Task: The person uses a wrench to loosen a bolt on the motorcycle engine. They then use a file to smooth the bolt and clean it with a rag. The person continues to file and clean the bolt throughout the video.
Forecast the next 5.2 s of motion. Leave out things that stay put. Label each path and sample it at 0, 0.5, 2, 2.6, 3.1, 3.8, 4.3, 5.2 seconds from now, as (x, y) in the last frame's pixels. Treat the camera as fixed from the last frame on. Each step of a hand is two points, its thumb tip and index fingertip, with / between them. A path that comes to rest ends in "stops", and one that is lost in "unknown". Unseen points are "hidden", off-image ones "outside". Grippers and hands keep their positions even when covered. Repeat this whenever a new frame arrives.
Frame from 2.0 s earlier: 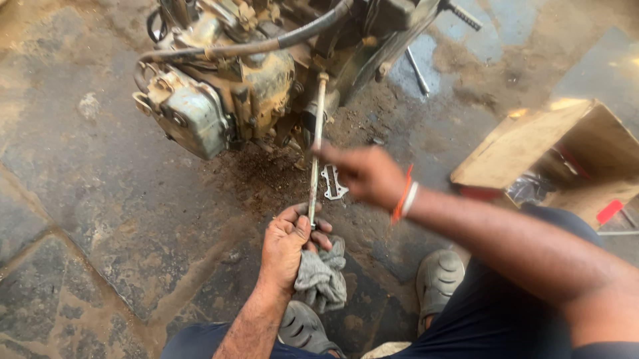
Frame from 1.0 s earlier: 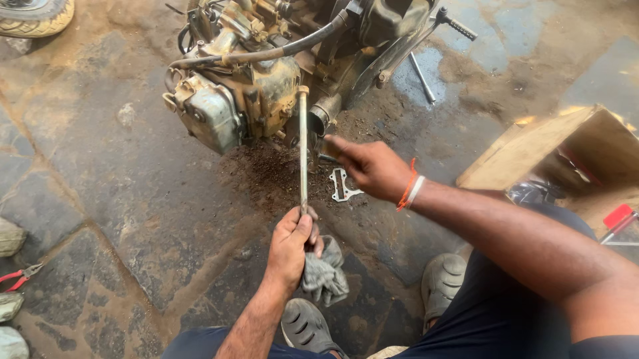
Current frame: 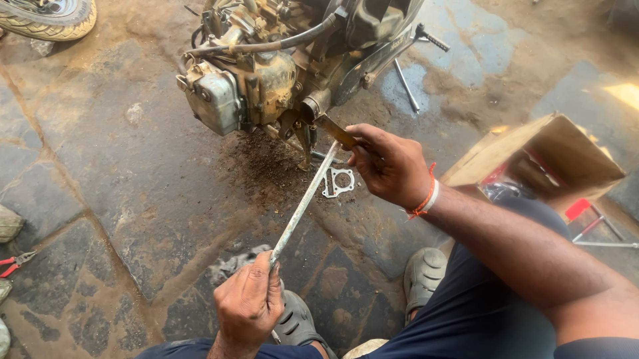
long steel flange bolt: (304, 203) (309, 212) (305, 249) (306, 248) (307, 248) (302, 250) (302, 246) (310, 248)
flat yellow file blade: (341, 136) (344, 139) (332, 164) (323, 189) (315, 191) (312, 190) (337, 174) (305, 192)
grey rag: (238, 266) (213, 280) (287, 339) (288, 330) (286, 330) (295, 346) (292, 338) (296, 314)
left hand: (276, 264)/(268, 248) (266, 277)/(268, 263) (285, 315)/(294, 299) (285, 311)/(298, 299) (290, 307)/(295, 285) (284, 308)/(303, 305) (288, 310)/(298, 297) (295, 308)/(297, 285)
right hand: (355, 148)/(349, 128) (359, 157)/(351, 134) (346, 195)/(324, 172) (345, 204)/(321, 180) (338, 207)/(312, 184) (338, 203)/(311, 188) (354, 184)/(338, 171) (342, 205)/(311, 191)

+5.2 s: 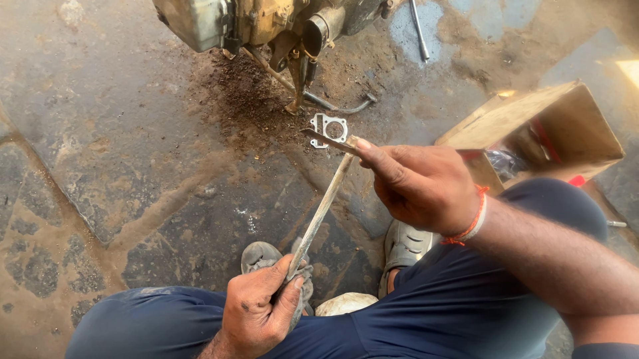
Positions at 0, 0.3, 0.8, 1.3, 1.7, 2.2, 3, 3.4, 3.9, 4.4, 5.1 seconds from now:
long steel flange bolt: (319, 214) (318, 216) (293, 218) (308, 208) (329, 219) (328, 222) (330, 227) (328, 230) (323, 227) (274, 197) (306, 213)
flat yellow file blade: (341, 146) (339, 144) (338, 145) (373, 138) (369, 145) (365, 149) (357, 151) (353, 156) (347, 153) (341, 158) (335, 193)
grey rag: (300, 289) (279, 257) (307, 324) (292, 321) (306, 325) (306, 331) (308, 324) (305, 323) (297, 289) (292, 316) (295, 310)
left hand: (298, 282)/(302, 256) (299, 277)/(298, 252) (268, 284)/(298, 284) (288, 271)/(304, 254) (300, 285)/(319, 277) (298, 289)/(320, 290) (306, 292)/(320, 282) (307, 293)/(318, 278) (303, 291)/(310, 268) (265, 280)/(285, 269) (295, 284)/(300, 261)
right hand: (381, 168)/(359, 144) (378, 169)/(355, 142) (367, 163)/(347, 147) (399, 155)/(389, 128) (396, 163)/(385, 136) (398, 168)/(387, 143) (395, 172)/(379, 149) (390, 174)/(375, 152) (382, 174)/(368, 155) (373, 183)/(351, 156) (368, 194)/(346, 181)

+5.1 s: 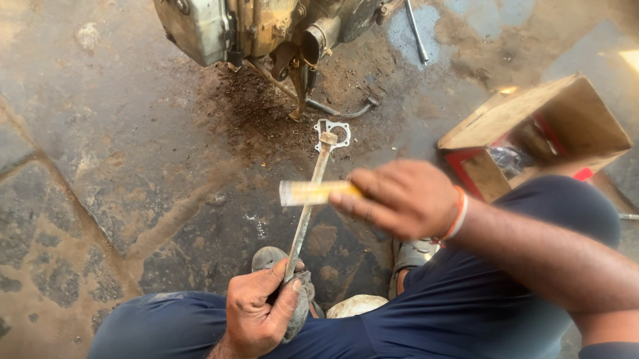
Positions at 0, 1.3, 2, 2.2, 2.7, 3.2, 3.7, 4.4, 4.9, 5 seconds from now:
long steel flange bolt: (306, 213) (310, 218) (295, 214) (304, 219) (305, 235) (316, 239) (316, 239) (314, 242) (265, 220) (288, 224)
flat yellow file blade: (326, 191) (313, 214) (310, 250) (321, 235) (336, 178) (322, 227) (343, 168) (331, 179) (348, 163) (361, 164)
grey rag: (298, 307) (242, 271) (311, 306) (310, 309) (318, 315) (319, 327) (320, 331) (313, 334) (301, 331) (303, 339)
left hand: (297, 282)/(301, 259) (291, 275)/(287, 252) (289, 287)/(301, 269) (295, 295)/(307, 277) (297, 304)/(312, 284) (296, 305)/(318, 293) (298, 310)/(322, 294) (307, 301)/(318, 304) (259, 296)/(284, 298) (278, 296)/(299, 300)
right hand: (359, 191)/(335, 179) (348, 215)/(331, 198) (349, 248)/(318, 249) (363, 231)/(332, 233) (363, 185)/(343, 177) (363, 229)/(333, 227) (373, 177)/(365, 156) (369, 187)/(351, 171) (375, 181)/(356, 156) (392, 174)/(378, 151)

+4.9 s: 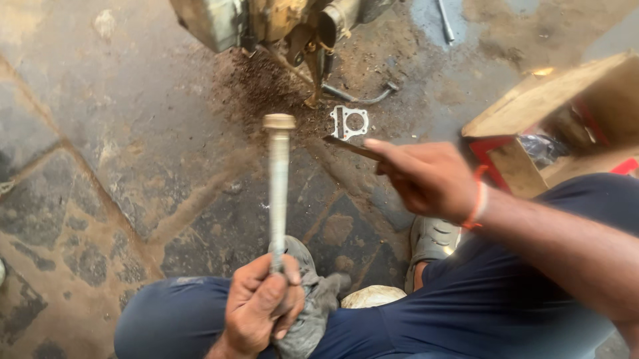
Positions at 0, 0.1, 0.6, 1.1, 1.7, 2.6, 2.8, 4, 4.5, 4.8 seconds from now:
long steel flange bolt: (278, 207) (301, 212) (330, 229) (334, 234) (338, 234) (336, 233) (336, 233) (342, 232) (339, 246) (339, 245)
flat yellow file blade: (361, 151) (373, 153) (348, 171) (341, 170) (340, 169) (339, 162) (338, 163) (359, 108) (351, 142) (352, 142)
grey rag: (312, 317) (314, 324) (321, 325) (321, 326) (322, 326) (321, 309) (321, 305) (335, 317) (326, 323) (331, 316)
left hand: (271, 281)/(296, 284) (289, 282)/(311, 287) (316, 289)/(328, 295) (322, 289)/(332, 295) (326, 289)/(334, 293) (330, 282)/(334, 276) (330, 282)/(335, 274) (322, 285)/(340, 289) (324, 290)/(334, 272) (321, 285)/(333, 278)
right hand: (391, 169)/(369, 144) (407, 162)/(390, 139) (398, 174)/(383, 157) (391, 178)/(370, 164) (385, 178)/(368, 162) (394, 173)/(370, 157) (391, 176)/(367, 158) (394, 161)/(373, 141) (390, 184)/(370, 164) (391, 188)/(371, 164)

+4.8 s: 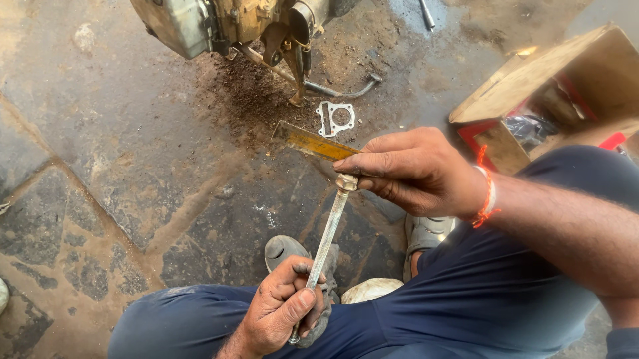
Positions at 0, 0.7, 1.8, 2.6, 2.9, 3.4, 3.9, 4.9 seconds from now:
long steel flange bolt: (323, 247) (319, 246) (324, 241) (321, 238) (319, 239) (235, 225) (259, 231) (296, 212)
flat yellow file blade: (321, 147) (328, 181) (315, 177) (310, 174) (309, 185) (316, 182) hidden hidden
grey rag: (318, 319) (312, 322) (306, 317) (302, 257) (295, 254) (287, 319) (312, 285) (346, 272)
left hand: (306, 289)/(319, 281) (297, 285)/(322, 279) (313, 285)/(319, 255) (314, 282)/(316, 252) (313, 283)/(313, 254) (238, 266)/(260, 246) (268, 270)/(290, 248) (310, 236)/(328, 230)
right hand: (363, 189)/(341, 167) (376, 190)/(353, 168) (366, 192)/(336, 170) (358, 191)/(329, 170) (360, 194)/(334, 180) (356, 202)/(317, 191) (322, 284)/(319, 281) (364, 254)/(360, 264)

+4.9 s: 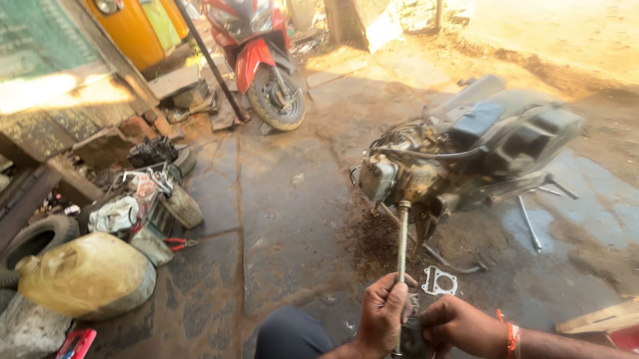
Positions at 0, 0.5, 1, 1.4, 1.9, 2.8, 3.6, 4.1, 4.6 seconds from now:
long steel flange bolt: (401, 267) (408, 245) (404, 244) (409, 246) (405, 246) (405, 262) (410, 279) (410, 281) (413, 283)
flat yellow file blade: hidden (477, 220) (517, 227) (506, 241) (494, 255) (452, 232) (442, 226) (437, 228) (434, 226)
grey rag: (413, 333) (385, 320) (389, 296) (390, 298) (378, 304) (398, 283) (395, 296) (382, 279) (395, 289)
left hand: (405, 284)/(415, 288) (411, 266)/(408, 271) (406, 259)/(406, 269) (408, 263)/(409, 274) (403, 264)/(409, 275) (393, 279)/(401, 291) (393, 299)/(404, 298) (394, 304)/(404, 297) (395, 307)/(406, 293)
right hand: (428, 336)/(422, 344) (492, 239)/(485, 215) (516, 257)/(509, 243) (506, 263)/(500, 254) (497, 277)/(489, 267) (470, 254)/(463, 223) (468, 250)/(455, 219) (467, 255)/(451, 224) (465, 254)/(449, 223)

